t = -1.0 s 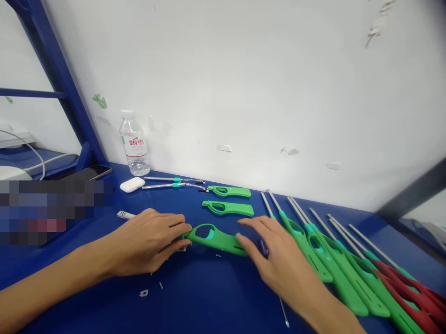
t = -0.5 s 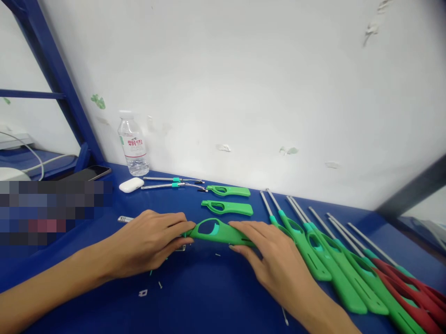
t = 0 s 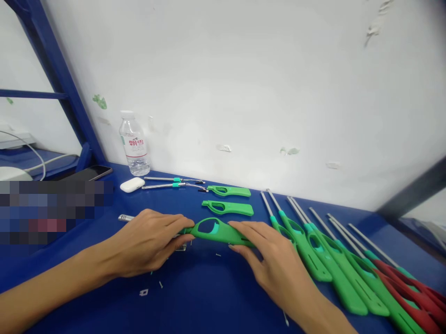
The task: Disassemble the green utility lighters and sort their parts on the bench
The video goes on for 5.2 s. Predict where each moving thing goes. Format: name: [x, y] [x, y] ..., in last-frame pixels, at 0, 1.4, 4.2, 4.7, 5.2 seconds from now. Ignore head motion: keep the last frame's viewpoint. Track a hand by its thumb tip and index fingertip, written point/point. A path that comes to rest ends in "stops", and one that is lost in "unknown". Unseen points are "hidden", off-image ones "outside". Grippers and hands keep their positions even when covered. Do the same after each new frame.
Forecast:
green lighter casing, lower half: [222, 236] [221, 237] hidden hidden [207, 330]
green lighter casing, upper half: [222, 232] [222, 234] hidden [245, 249] [266, 284]
teal lighter trigger: [215, 228] [216, 233] hidden hidden [182, 328]
metal nozzle tube with teal collar: [157, 224] [160, 225] hidden hidden [82, 327]

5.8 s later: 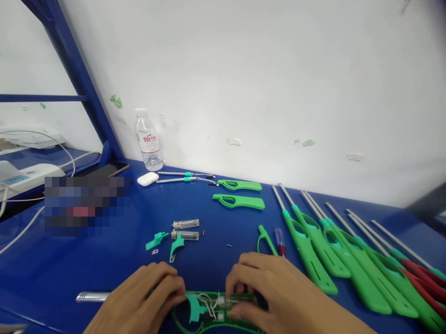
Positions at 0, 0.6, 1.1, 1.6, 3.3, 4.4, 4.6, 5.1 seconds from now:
green lighter casing, lower half: [217, 314] [221, 315] [222, 317] [222, 317] [204, 313] [243, 219] [239, 219] [239, 221]
green lighter casing, upper half: [270, 252] [270, 252] [270, 252] [270, 252] [270, 252] [270, 252] [270, 252] [270, 278]
teal lighter trigger: [195, 308] [191, 251] stops
clear fuel tank: [236, 302] [235, 295] [230, 293] [229, 287] [229, 272] stops
metal nozzle tube with teal collar: [115, 298] [126, 295] [126, 299] [119, 302] [122, 266] [167, 182] [161, 180] [149, 180]
left hand: [180, 296]/[184, 295] [200, 287]/[214, 276] [188, 287]/[215, 284] [200, 287]/[214, 280] [134, 257]/[159, 240] [184, 187]/[182, 179] [187, 187]/[186, 181] [189, 190]/[190, 187]
right hand: [234, 314]/[229, 300] [231, 305]/[234, 294] [228, 303]/[228, 295] [232, 292]/[228, 287] outside/[221, 301] [258, 226]/[255, 218] [255, 221]/[252, 212] [268, 248]/[272, 252]

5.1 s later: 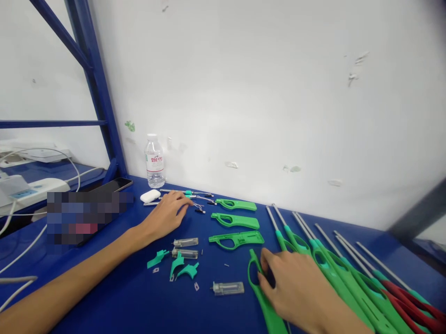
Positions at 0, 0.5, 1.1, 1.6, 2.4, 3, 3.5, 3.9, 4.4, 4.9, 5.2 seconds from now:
green lighter casing, lower half: [237, 239] [237, 239] [237, 239] [237, 239] [234, 240] [234, 239] [239, 226] [238, 222] stops
green lighter casing, upper half: [265, 297] [269, 293] [271, 251] [233, 223] [234, 235] [234, 236] [238, 223] [238, 220] stops
empty green lighter casing: [236, 221] [236, 221] [236, 221] [236, 221] [236, 221] [236, 221] [236, 213] [236, 211] stops
left hand: [190, 208]/[192, 205] [191, 207]/[196, 208] [195, 208]/[204, 209] [196, 213]/[205, 212] [210, 232]/[218, 222] [199, 217]/[206, 216] [198, 216]/[204, 216] [180, 207]/[173, 211] [173, 211]/[171, 205] [170, 206]/[169, 198] [164, 207]/[162, 199]
right hand: [263, 268]/[267, 272] [270, 270]/[271, 282] [275, 227]/[277, 238] [253, 225]/[240, 226] [241, 241]/[236, 227] [238, 244]/[237, 233] [242, 232]/[244, 228] [248, 228]/[245, 228] [244, 230]/[240, 227] stops

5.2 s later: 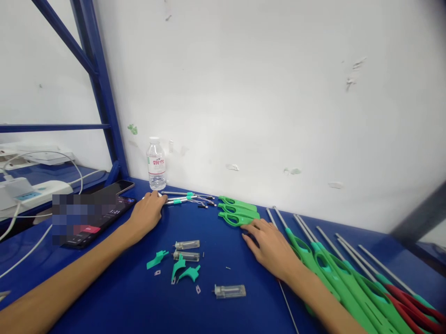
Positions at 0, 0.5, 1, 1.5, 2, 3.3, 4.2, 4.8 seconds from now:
clear fuel tank: [231, 291] [231, 291] [231, 291] [231, 291] [231, 291] [219, 263] [212, 257] [206, 253]
green utility lighter: hidden hidden hidden hidden hidden [283, 249] [231, 279] [203, 236]
left hand: [165, 209]/[164, 201] [163, 203]/[161, 195] [157, 204]/[151, 199] [172, 208]/[168, 203] [173, 207]/[171, 200] [221, 275]/[236, 273] [219, 268]/[231, 275] [204, 233]/[211, 226]
right hand: [245, 235]/[241, 229] [246, 235]/[241, 229] [246, 235]/[240, 228] [246, 235]/[240, 228] [250, 230]/[245, 227] [273, 212]/[278, 214] [234, 230]/[235, 253] [258, 231]/[252, 230]

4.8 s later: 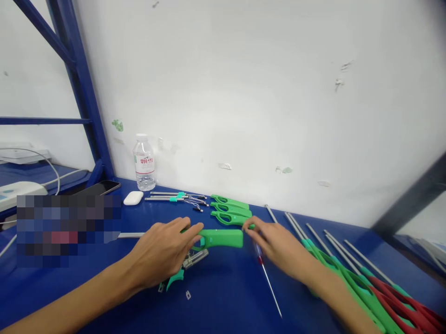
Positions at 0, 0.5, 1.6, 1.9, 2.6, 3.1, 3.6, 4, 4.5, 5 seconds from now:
green utility lighter: [194, 238] [202, 234] stops
screwdriver with purple and red handle: [262, 263] [277, 223] [266, 225] [260, 220] stops
right hand: [251, 230]/[244, 230] [290, 191]/[279, 207] [277, 209]/[267, 219] [267, 210]/[259, 212] [271, 204]/[264, 200] [273, 201]/[266, 201] [275, 199]/[266, 199] [277, 198]/[268, 197] [274, 200]/[266, 199] [271, 202]/[263, 198]

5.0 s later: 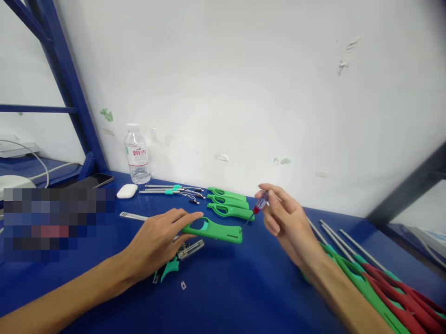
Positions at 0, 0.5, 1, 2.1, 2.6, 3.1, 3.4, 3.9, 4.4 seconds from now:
green utility lighter: [197, 227] [197, 226] [197, 225] [197, 226] [197, 226] [195, 221] stops
screwdriver with purple and red handle: [256, 210] [255, 210] [257, 212] [257, 208] [259, 207] [262, 209] [253, 222] stops
left hand: [189, 230]/[202, 216] [192, 229]/[201, 214] [191, 231]/[201, 215] [193, 230]/[202, 215] [189, 229]/[201, 215] [188, 225]/[197, 210] [190, 223]/[196, 209] [187, 223]/[197, 211] [175, 217]/[192, 211]
right hand: [267, 193]/[259, 189] [273, 191]/[262, 196] [273, 192]/[264, 199] [272, 188]/[262, 186] [272, 190]/[264, 187] [252, 202]/[249, 208] [240, 216]/[234, 219] [239, 220]/[237, 224] [238, 216]/[237, 221]

